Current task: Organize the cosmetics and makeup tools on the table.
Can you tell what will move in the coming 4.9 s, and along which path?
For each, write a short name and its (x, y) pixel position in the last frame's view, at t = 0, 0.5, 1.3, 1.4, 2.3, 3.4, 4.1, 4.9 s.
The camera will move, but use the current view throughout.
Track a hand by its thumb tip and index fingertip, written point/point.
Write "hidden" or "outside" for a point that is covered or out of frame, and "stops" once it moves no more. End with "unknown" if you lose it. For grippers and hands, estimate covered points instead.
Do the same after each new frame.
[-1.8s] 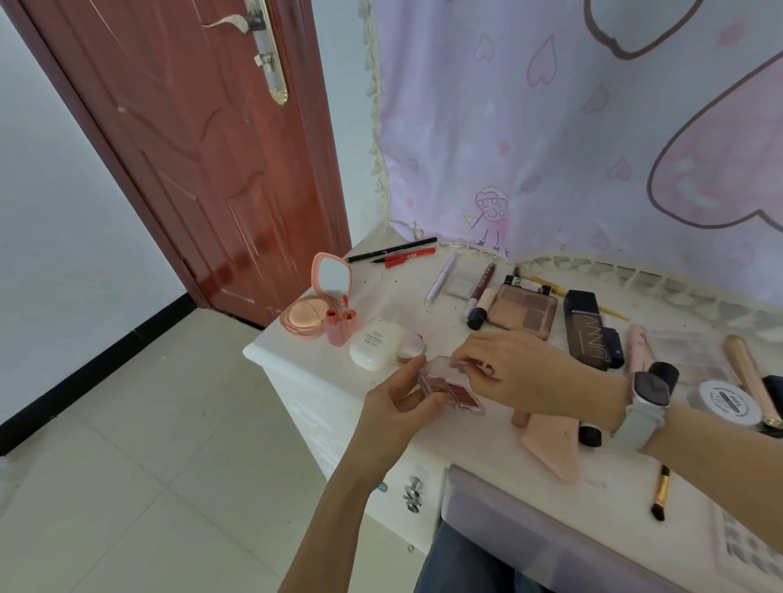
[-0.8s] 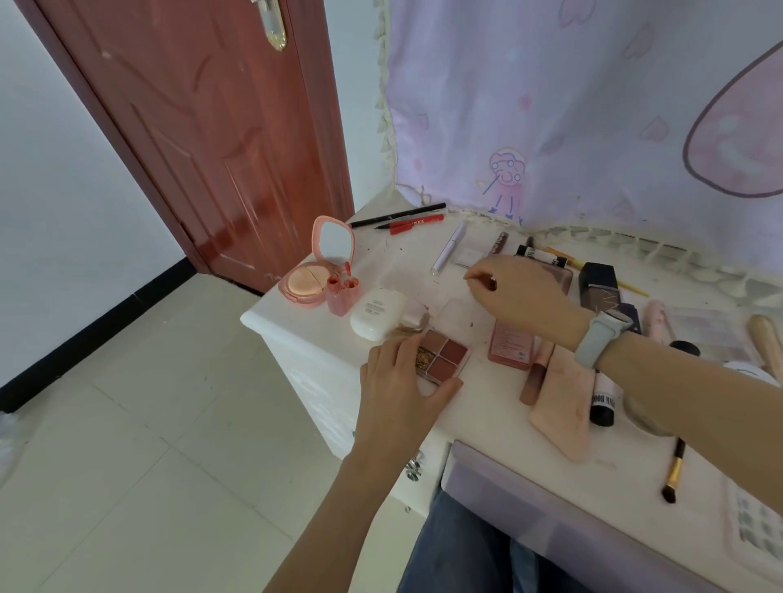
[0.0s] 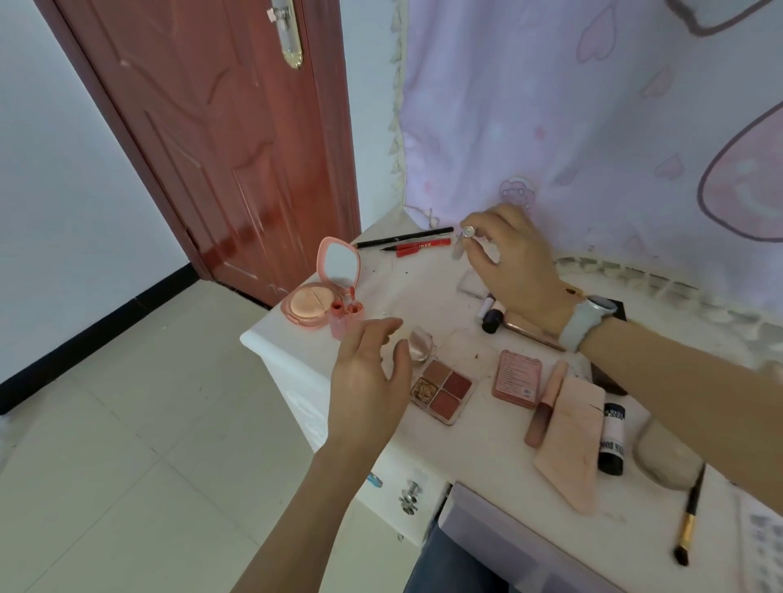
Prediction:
silver mascara tube: (462, 240) (558, 297) (713, 239) (723, 242) (589, 237) (554, 253) (470, 229) (478, 233)
mascara wand with silver cap: (469, 231) (531, 318) (656, 275) (658, 265) (540, 204) (476, 259) (435, 233) (467, 227)
left hand: (400, 341)/(400, 321) (529, 320)/(525, 301) (662, 266)/(670, 261) (700, 255)/(712, 258) (529, 196)/(523, 160) (463, 261)/(442, 280) (439, 243)/(441, 239) (465, 240)/(466, 233)
right hand: (472, 232)/(466, 231) (581, 266)/(570, 282) (738, 244)/(724, 237) (737, 231)/(718, 226) (602, 253)/(595, 236) (578, 243)/(560, 235) (471, 233)/(476, 244) (479, 238)/(475, 237)

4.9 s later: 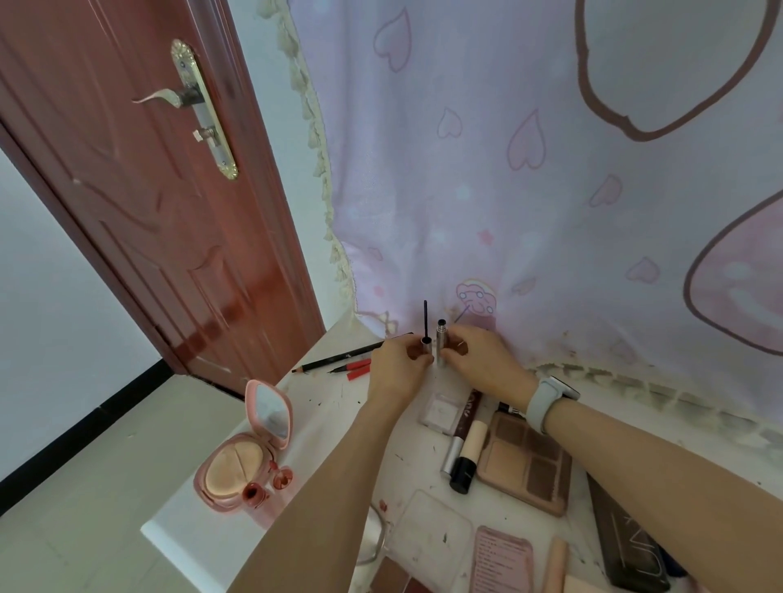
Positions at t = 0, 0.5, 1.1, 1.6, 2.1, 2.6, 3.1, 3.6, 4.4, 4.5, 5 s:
small clear compact with white powder: (442, 413) (442, 413) (416, 414) outside outside outside stops
slim dark red lip gloss tube: (467, 415) (467, 415) (467, 415) (467, 415) (467, 415) (467, 415) (467, 415) (467, 415) (460, 424) (458, 432) (426, 430)
red lip gloss wand with silver cap: (453, 455) (453, 455) (453, 455) (453, 455) (453, 455) (453, 455) hidden hidden (497, 398) (494, 405) (478, 402)
left hand: (425, 353)/(426, 343) (413, 354)/(407, 332) (367, 402)/(381, 394) outside/(482, 588) outside outside (427, 563)/(408, 509) (389, 472)/(381, 438) (449, 454)/(448, 432) (441, 458)/(455, 442) (410, 446)/(421, 426)
right hand: (441, 349)/(437, 348) (454, 356)/(448, 349) (403, 415)/(395, 373) outside/(453, 567) outside/(471, 590) (464, 586)/(453, 541) (439, 462)/(428, 424) (429, 442)/(426, 429) (502, 353)/(494, 397) (500, 363)/(482, 396) (484, 402)/(454, 390)

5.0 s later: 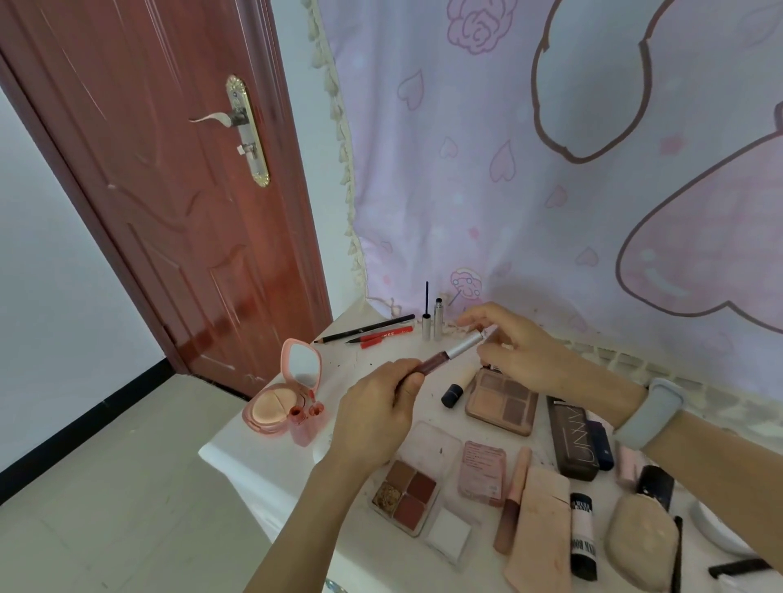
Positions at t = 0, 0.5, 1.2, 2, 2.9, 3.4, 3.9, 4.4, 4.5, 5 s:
slim dark red lip gloss tube: (428, 364) (437, 372) (427, 371) (401, 358) (397, 357) (398, 355) (399, 352) (395, 365) stops
red lip gloss wand with silver cap: (466, 345) (470, 356) (520, 323) (447, 338) (442, 356) stops
beige lip tint tube: (462, 378) (462, 378) (462, 378) (462, 378) (462, 378) (462, 378) (462, 378) (461, 392) (461, 395) (459, 415)
lip tint applicator with black cap: (451, 395) (451, 395) (451, 395) (451, 395) (451, 395) (451, 395) (451, 395) (443, 389) (442, 367) (481, 410)
left hand: (419, 368)/(425, 359) (426, 372)/(430, 358) (410, 371)/(415, 366) (393, 368)/(386, 366) (393, 363)/(387, 358) (394, 361)/(386, 356) (402, 346)/(387, 336) (401, 366)/(398, 352) (408, 374)/(404, 356) (477, 422)/(467, 407)
right hand: (470, 336)/(450, 327) (470, 325)/(460, 348) (539, 304)/(523, 317) (459, 341)/(459, 344) (456, 353)/(454, 358) (461, 355)/(459, 359) (455, 347)/(443, 343) (438, 391)/(426, 378) (429, 377)/(431, 365) (467, 375)/(466, 398)

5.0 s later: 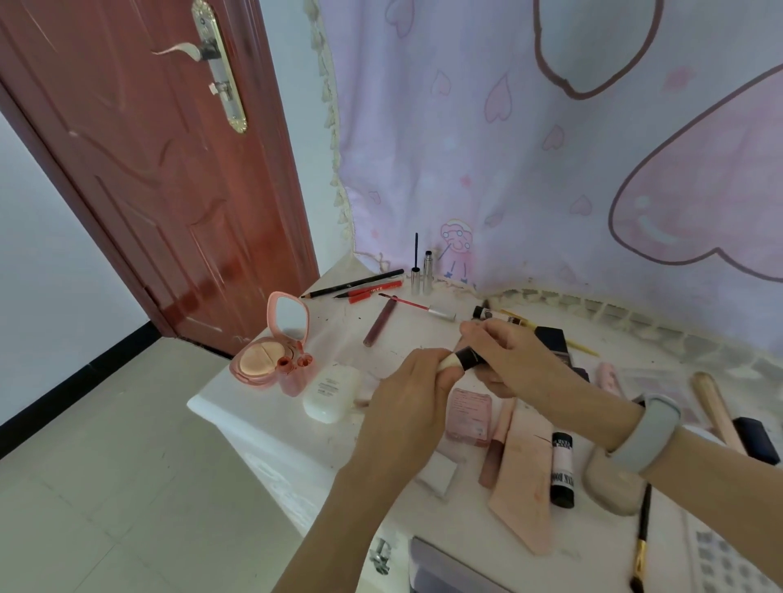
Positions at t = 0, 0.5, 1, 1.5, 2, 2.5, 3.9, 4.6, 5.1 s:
beige lip tint tube: (448, 362) (451, 361) (449, 360) (418, 302) (431, 272) (440, 283) stops
lip tint applicator with black cap: (470, 357) (472, 357) (476, 355) (506, 278) (457, 282) stops
small white lip tint bottle with black base: (507, 322) (507, 322) (507, 322) (507, 322) (507, 322) (507, 322) hidden (487, 305) (485, 313)
lip tint applicator with black-and-white cap: (481, 313) (481, 313) (481, 313) (481, 313) (481, 313) (481, 313) (510, 295) (513, 300) (511, 313)
left hand: (466, 365)/(456, 354) (452, 355)/(458, 365) (454, 352)/(454, 353) (423, 299)/(419, 296) (439, 272)/(428, 261) (447, 282)/(438, 273) (510, 308)/(496, 283) (479, 289)/(491, 310) (479, 290)/(482, 309)
right hand: (456, 322)/(455, 346) (466, 335)/(460, 352) (469, 354)/(449, 332) (502, 283)/(495, 278) (451, 289)/(455, 292) (454, 292)/(462, 298) (505, 282)/(502, 286) (513, 277)/(504, 276) (509, 293)/(487, 293)

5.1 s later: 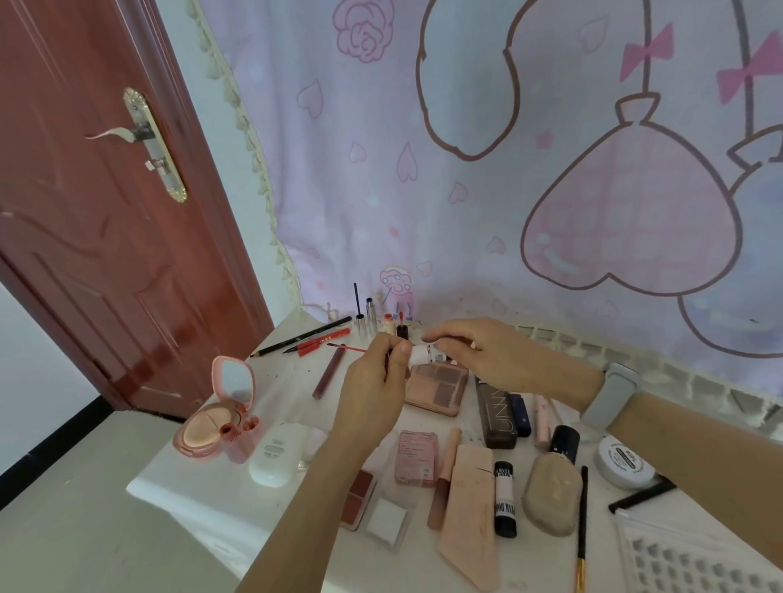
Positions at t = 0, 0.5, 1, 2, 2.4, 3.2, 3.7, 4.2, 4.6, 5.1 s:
small white lip tint bottle with black base: (414, 356) (374, 343) (406, 322) (411, 336) stops
lip tint applicator with black-and-white cap: (436, 353) (474, 316) (437, 322) (424, 334) stops
brown contour palette with tinted lid: (434, 388) (434, 388) (434, 388) (434, 388) (424, 388) (379, 393) (375, 389) (385, 386) (398, 389) (392, 391)
left hand: (403, 336)/(410, 353) (373, 344)/(386, 340) (410, 323)/(406, 322) (409, 335)/(400, 326) (364, 340)/(369, 339) (364, 357)/(398, 359) (380, 381)/(368, 350) (380, 371)/(383, 354) (394, 376)/(363, 366) (380, 366)/(366, 344)
right hand: (431, 336)/(415, 336) (477, 319)/(466, 311) (433, 327)/(430, 323) (438, 329)/(439, 328) (406, 401)/(405, 358) (371, 428)/(351, 332) (376, 392)/(360, 374) (415, 354)/(406, 361) (450, 345)/(440, 349) (436, 374)/(434, 337)

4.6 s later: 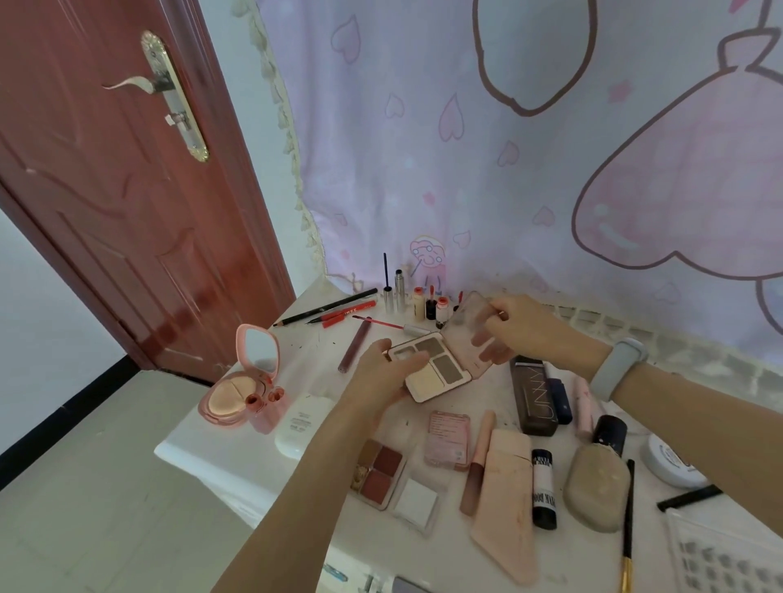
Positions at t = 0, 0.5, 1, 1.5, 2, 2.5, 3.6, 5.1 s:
brown contour palette with tinted lid: (429, 367) (421, 367) (420, 364) (428, 363) (419, 362) (404, 358) stops
makeup brush with yellow handle: hidden hidden hidden (544, 346) (502, 296) (348, 259) (289, 297) (331, 309)
left hand: (427, 353)/(392, 341) (411, 342)/(395, 318) (409, 344)/(403, 320) (423, 337)/(424, 321) (407, 346)/(405, 331) (377, 348)/(344, 343) (368, 349)/(334, 363) (448, 359)/(449, 357)
right hand: (489, 324)/(476, 327) (471, 353)/(468, 314) (466, 323)/(466, 327) (496, 325)/(507, 326) (499, 296)/(504, 300) (348, 244)/(347, 244) (284, 291)/(290, 298) (523, 347)/(525, 329)

